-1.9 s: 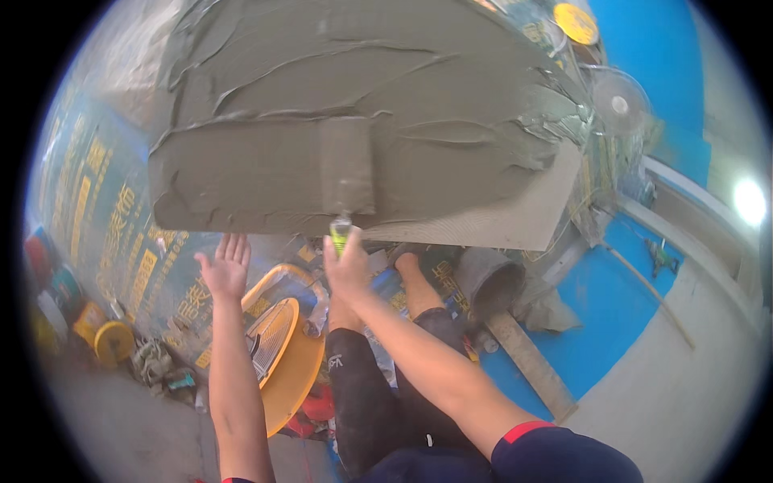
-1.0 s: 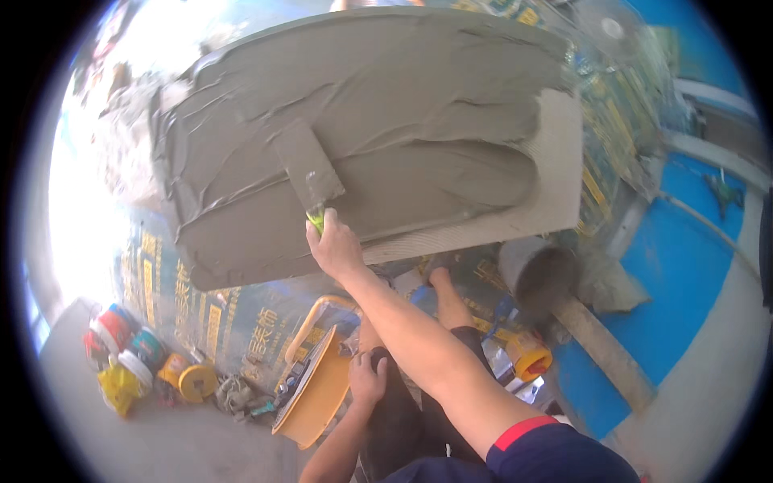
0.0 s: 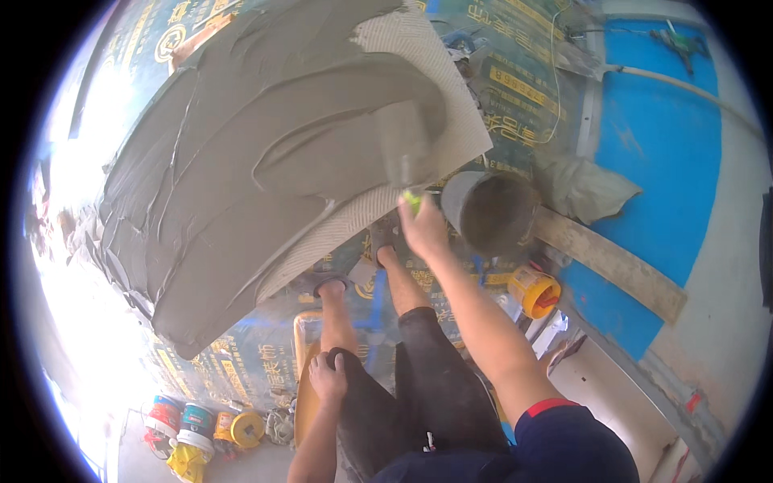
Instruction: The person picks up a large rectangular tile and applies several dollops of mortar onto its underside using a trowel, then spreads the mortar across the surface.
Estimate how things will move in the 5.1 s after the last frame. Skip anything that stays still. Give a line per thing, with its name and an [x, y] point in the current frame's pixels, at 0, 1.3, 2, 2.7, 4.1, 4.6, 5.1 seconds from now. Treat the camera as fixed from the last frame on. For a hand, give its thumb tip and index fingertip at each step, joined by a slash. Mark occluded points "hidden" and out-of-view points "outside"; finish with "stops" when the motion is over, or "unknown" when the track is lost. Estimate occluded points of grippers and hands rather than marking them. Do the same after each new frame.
trowel with green handle: [406, 159] [478, 181] [366, 215] [360, 234] [277, 329] [260, 320] [265, 320]
left hand: [342, 356]/[328, 353] [343, 354]/[328, 354] [360, 353]/[345, 355] [361, 350]/[346, 353] [356, 351]/[343, 351] [346, 351]/[334, 350] [352, 352]/[340, 349]
right hand: [406, 200]/[419, 200] [490, 212]/[485, 219] [393, 244]/[413, 234] [384, 258]/[396, 250] [297, 347]/[309, 323] [285, 342]/[295, 325] [281, 343]/[292, 327]

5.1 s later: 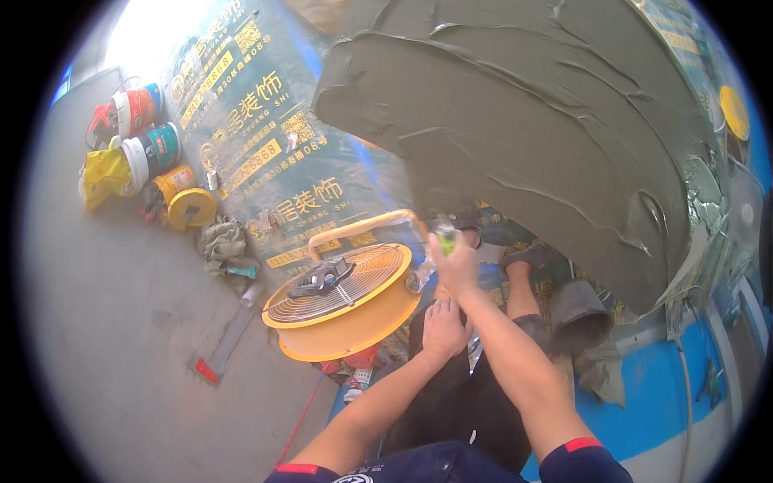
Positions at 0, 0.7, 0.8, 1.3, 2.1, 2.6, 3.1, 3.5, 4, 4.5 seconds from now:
trowel with green handle: [440, 203] [419, 120] [475, 140] [638, 270] [653, 302] [631, 317] [673, 247] [677, 232] [670, 277] [647, 308]
left hand: [472, 317]/[458, 300] [468, 319]/[454, 299] [460, 317]/[446, 297] [475, 310]/[459, 287] [481, 312]/[465, 290] stops
right hand: [433, 240]/[450, 239] [399, 173]/[416, 175] [449, 192]/[465, 196] [622, 292]/[619, 296] [643, 323]/[635, 321] [621, 333]/[610, 333] [664, 254]/[649, 251] [666, 253]/[659, 258] [662, 291]/[650, 288] [635, 324]/[625, 321]

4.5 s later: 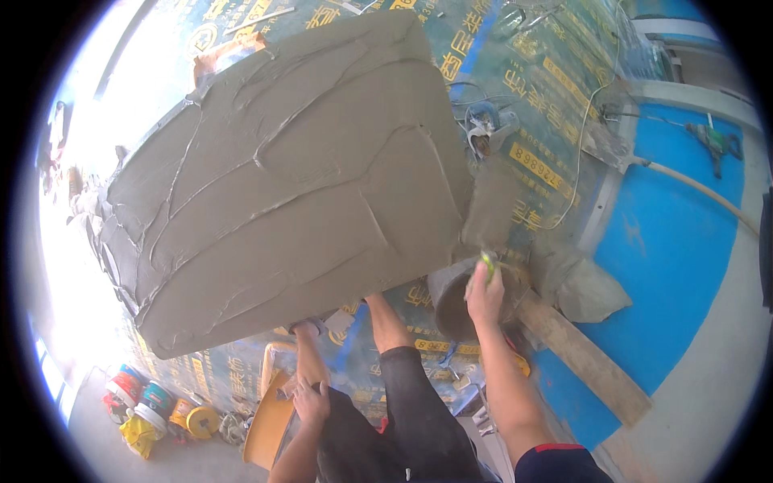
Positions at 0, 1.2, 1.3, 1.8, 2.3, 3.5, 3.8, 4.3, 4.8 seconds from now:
trowel with green handle: [489, 226] [421, 71] [408, 41] [538, 207] hidden hidden hidden hidden hidden
left hand: [324, 384]/[301, 378] [328, 384]/[307, 380] [328, 386]/[306, 382] [328, 387]/[308, 383] [331, 373]/[319, 370] [222, 350]/[235, 337] [205, 345]/[213, 330] [202, 338]/[208, 322] [209, 343]/[214, 326]
right hand: [482, 263]/[478, 267] [430, 101]/[419, 110] [406, 57]/[398, 69] [524, 235]/[522, 235] [480, 354]/[481, 342] [421, 278]/[402, 269] [402, 275]/[389, 262] [403, 267]/[386, 255] [411, 267]/[394, 256]

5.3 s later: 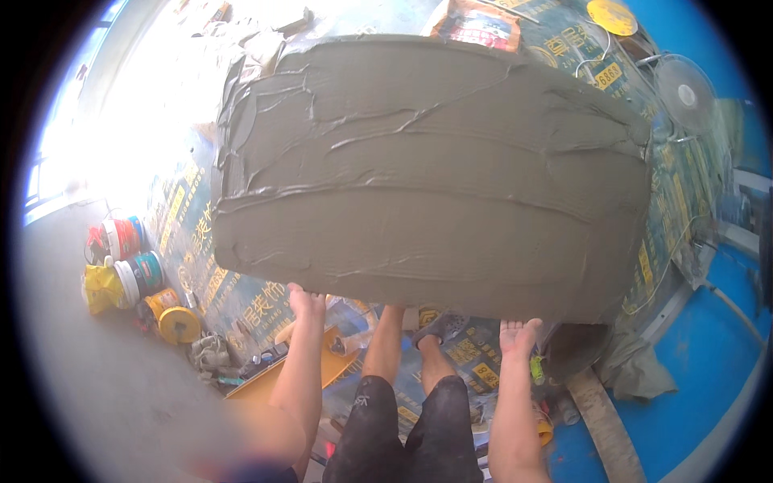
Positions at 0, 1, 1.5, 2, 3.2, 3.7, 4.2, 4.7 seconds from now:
large mortar-coated rectangular tile: [429, 175] [424, 225] [420, 250] [429, 251] [433, 226] [461, 166] [502, 150] [514, 132]
left hand: [288, 282]/[302, 271] [272, 319]/[287, 310] [256, 349]/[273, 338] [237, 362]/[259, 354] [72, 280]/[100, 308] unknown
right hand: [542, 320]/[525, 309] [524, 367]/[503, 358] [541, 396]/[518, 388] [574, 406]/[548, 396] [726, 359]/[690, 367] unknown

